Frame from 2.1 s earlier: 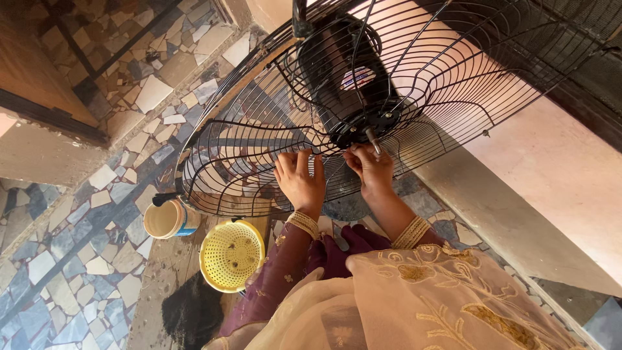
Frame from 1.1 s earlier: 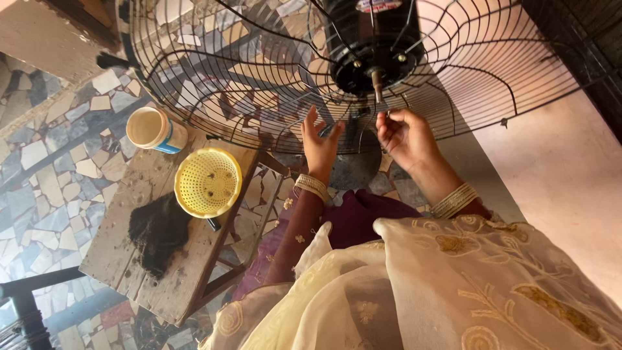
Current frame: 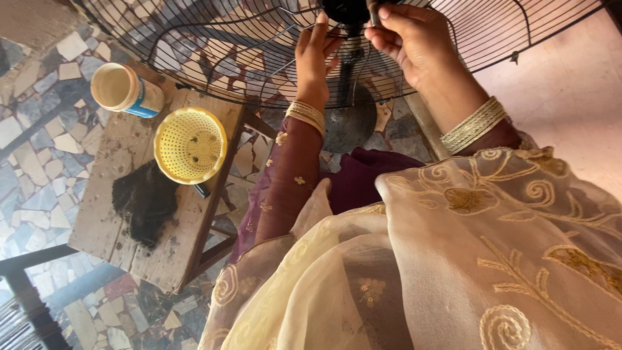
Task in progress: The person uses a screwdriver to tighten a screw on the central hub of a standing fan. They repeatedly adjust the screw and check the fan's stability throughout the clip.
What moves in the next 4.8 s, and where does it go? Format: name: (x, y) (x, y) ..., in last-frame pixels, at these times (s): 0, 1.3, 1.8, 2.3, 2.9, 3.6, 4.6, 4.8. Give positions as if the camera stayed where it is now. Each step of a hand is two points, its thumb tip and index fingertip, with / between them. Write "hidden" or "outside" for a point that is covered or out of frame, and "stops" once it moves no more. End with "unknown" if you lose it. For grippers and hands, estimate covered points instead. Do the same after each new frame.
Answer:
black-handled screwdriver: (201, 190) (201, 190) (201, 190) (201, 190) (201, 190) hidden (185, 185) (154, 203)
left hand: (320, 22)/(329, 31) (328, 29)/(325, 36) (368, 73)/(373, 77) (346, 49)/(343, 33) (272, 147)/(282, 147) (219, 149)/(221, 149) (216, 199)/(203, 199) (189, 217)/(178, 217)
right hand: (382, 13)/(377, 12) (388, 58)/(378, 56) (383, 83)/(373, 81) (416, 46)/(412, 46) (274, 149)/(274, 143) (211, 197)/(214, 190) (225, 198)/(229, 196) (207, 198)/(212, 193)

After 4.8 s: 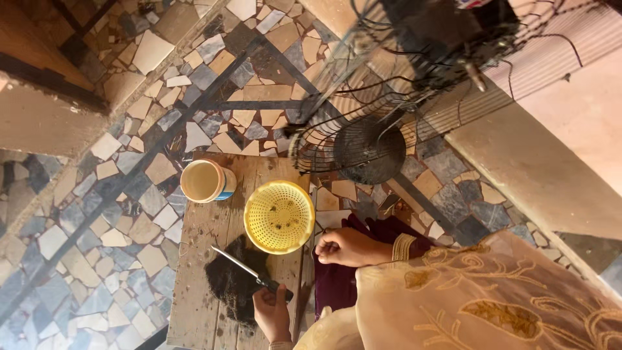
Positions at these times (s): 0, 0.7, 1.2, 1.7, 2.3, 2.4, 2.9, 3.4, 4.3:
black-handled screwdriver: (255, 275) (474, 175) (553, 160) (556, 149) (521, 160) (514, 161) (542, 159) (528, 167) (519, 165)
black wire fan guard: (457, 68) (457, 68) (457, 68) (440, 54) (435, 53) (436, 51) (447, 50) (460, 50) (478, 49)
left hand: (285, 282)/(272, 285) (518, 236)/(506, 210) (483, 153)/(467, 129) (449, 111)/(434, 84) (444, 100)/(434, 67) (438, 99)/(432, 68) (452, 107)/(448, 68) (457, 108)/(454, 69) (461, 109)/(456, 68)
right hand: (320, 261)/(320, 254) (492, 210)/(482, 199) (566, 186)/(539, 170) (562, 181)/(564, 153) (535, 188)/(511, 159) (526, 188)/(505, 159) (535, 187)/(550, 149) (546, 181)/(514, 158) (523, 189)/(524, 156)

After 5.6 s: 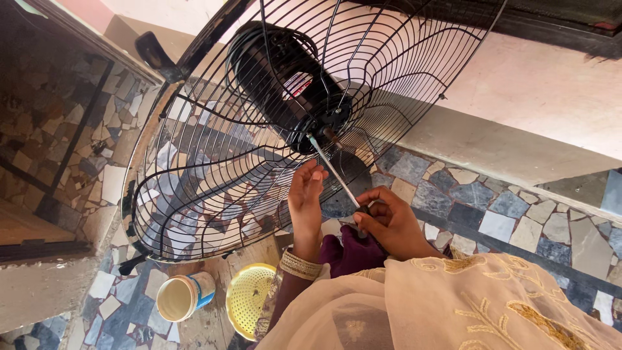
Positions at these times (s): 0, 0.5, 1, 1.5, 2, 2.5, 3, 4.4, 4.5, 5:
black-handled screwdriver: (350, 194) (353, 190) (375, 185) (387, 180) (385, 179) (387, 179) (394, 180) (337, 251) (317, 272) (259, 327)
left hand: (318, 174)/(316, 163) (344, 172)/(341, 163) (366, 167)/(362, 158) (378, 158)/(371, 155) (382, 158)/(380, 152) (372, 152)/(386, 158) (365, 152)/(382, 154) (323, 236)/(319, 223) (313, 264)/(303, 253) (273, 325)/(260, 330)
right hand: (358, 220)/(360, 204) (362, 219)/(363, 203) (386, 214)/(384, 201) (403, 202)/(387, 198) (394, 205)/(384, 193) (403, 197)/(400, 222) (417, 189)/(400, 206) (384, 291)/(364, 275) (364, 308)/(338, 288) (311, 333)/(310, 319)

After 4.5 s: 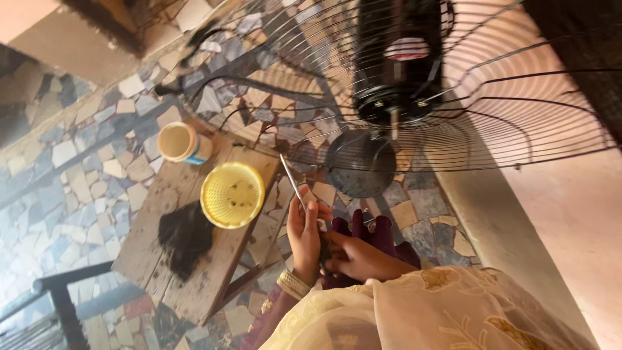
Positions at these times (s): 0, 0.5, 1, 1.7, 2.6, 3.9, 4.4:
black-handled screwdriver: (309, 212) (223, 222) (251, 243) stops
black wire fan guard: (394, 87) (394, 87) (394, 87) (429, 86) (433, 79) (434, 78) (429, 74)
left hand: (313, 203)/(309, 189) (235, 228)/(221, 225) (203, 224)/(199, 224) (280, 150)/(283, 154) stops
right hand: (328, 265)/(316, 236) (267, 255)/(273, 244) (331, 205)/(332, 200) (549, 95)/(535, 96) (554, 76)/(543, 78) (533, 80)/(539, 99) (531, 81)/(540, 82)

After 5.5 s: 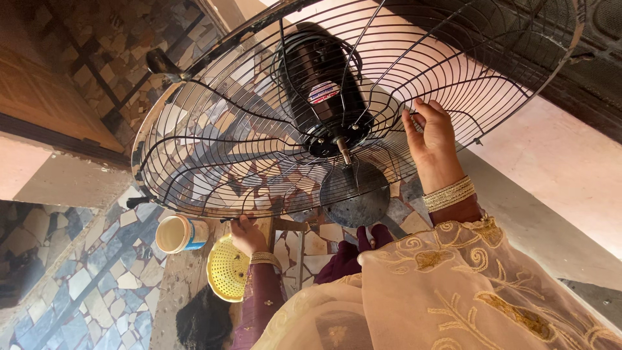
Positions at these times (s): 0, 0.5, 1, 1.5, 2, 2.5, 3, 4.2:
left hand: (241, 216)/(247, 217) (242, 215)/(247, 216) (242, 214)/(248, 216) (248, 215)/(239, 220) (260, 274)/(261, 275) (255, 256)/(257, 250) (263, 244)/(262, 241) (302, 195)/(302, 185)
right hand: (417, 98)/(420, 102) (416, 101)/(425, 99) (403, 110)/(429, 98) (401, 148)/(417, 139) (284, 262)/(287, 260) (289, 272)/(290, 272) (302, 273)/(302, 272) (341, 177)/(339, 175)

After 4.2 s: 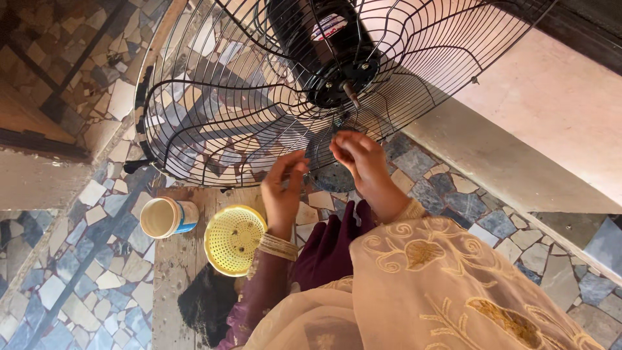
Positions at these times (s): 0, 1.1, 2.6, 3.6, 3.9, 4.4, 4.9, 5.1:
left hand: (303, 163)/(302, 151) (319, 125)/(316, 123) (321, 128)/(323, 127) (317, 129)/(321, 130) (315, 130)/(320, 131) (316, 133)/(321, 132) stops
right hand: (342, 139)/(339, 136) (343, 108)/(344, 106) (342, 105)/(342, 108) (333, 108)/(338, 104) (338, 105)/(332, 117) (332, 111)/(334, 115) (333, 112)/(344, 95) (333, 111)/(339, 105)

